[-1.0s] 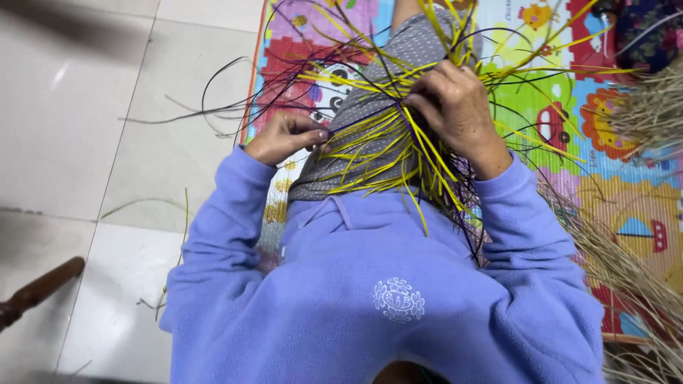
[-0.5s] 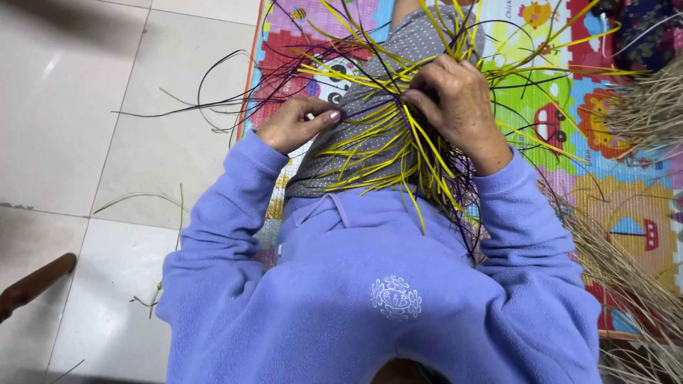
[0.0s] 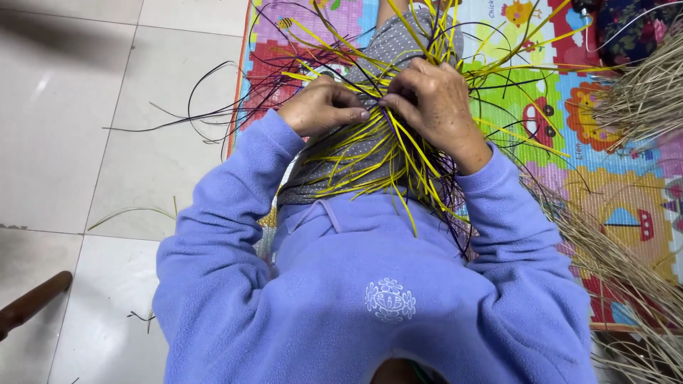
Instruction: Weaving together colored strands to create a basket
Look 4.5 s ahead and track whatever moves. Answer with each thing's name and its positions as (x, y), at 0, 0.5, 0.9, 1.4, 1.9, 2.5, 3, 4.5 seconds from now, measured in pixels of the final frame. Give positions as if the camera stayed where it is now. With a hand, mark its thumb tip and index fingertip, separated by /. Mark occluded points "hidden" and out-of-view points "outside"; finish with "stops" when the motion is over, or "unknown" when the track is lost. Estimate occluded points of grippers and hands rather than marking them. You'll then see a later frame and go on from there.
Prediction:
partly woven yellow and purple basket: (406, 112) (408, 112) (412, 109) (413, 107) (410, 110) (405, 109) (411, 110) (417, 101)
left hand: (360, 117)/(356, 118) (326, 136)/(322, 134) (317, 140)/(310, 141) (364, 110)/(366, 107) (371, 111)/(367, 112) (363, 108)/(365, 108) (363, 105)/(368, 110) (374, 114)/(373, 116)
right hand: (385, 99)/(399, 96) (390, 98)/(399, 95) (396, 95)/(403, 91) (394, 94)/(400, 89) (388, 99)/(392, 93) (380, 97)/(385, 92) (386, 104)/(383, 100) (364, 126)/(365, 123)

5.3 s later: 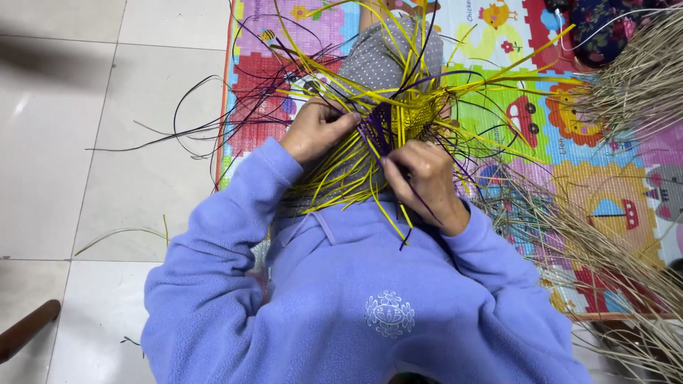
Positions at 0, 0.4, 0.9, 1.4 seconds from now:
right hand: (384, 161)/(390, 164) (427, 188)/(420, 181) (368, 126)/(371, 114) (368, 126)/(366, 114)

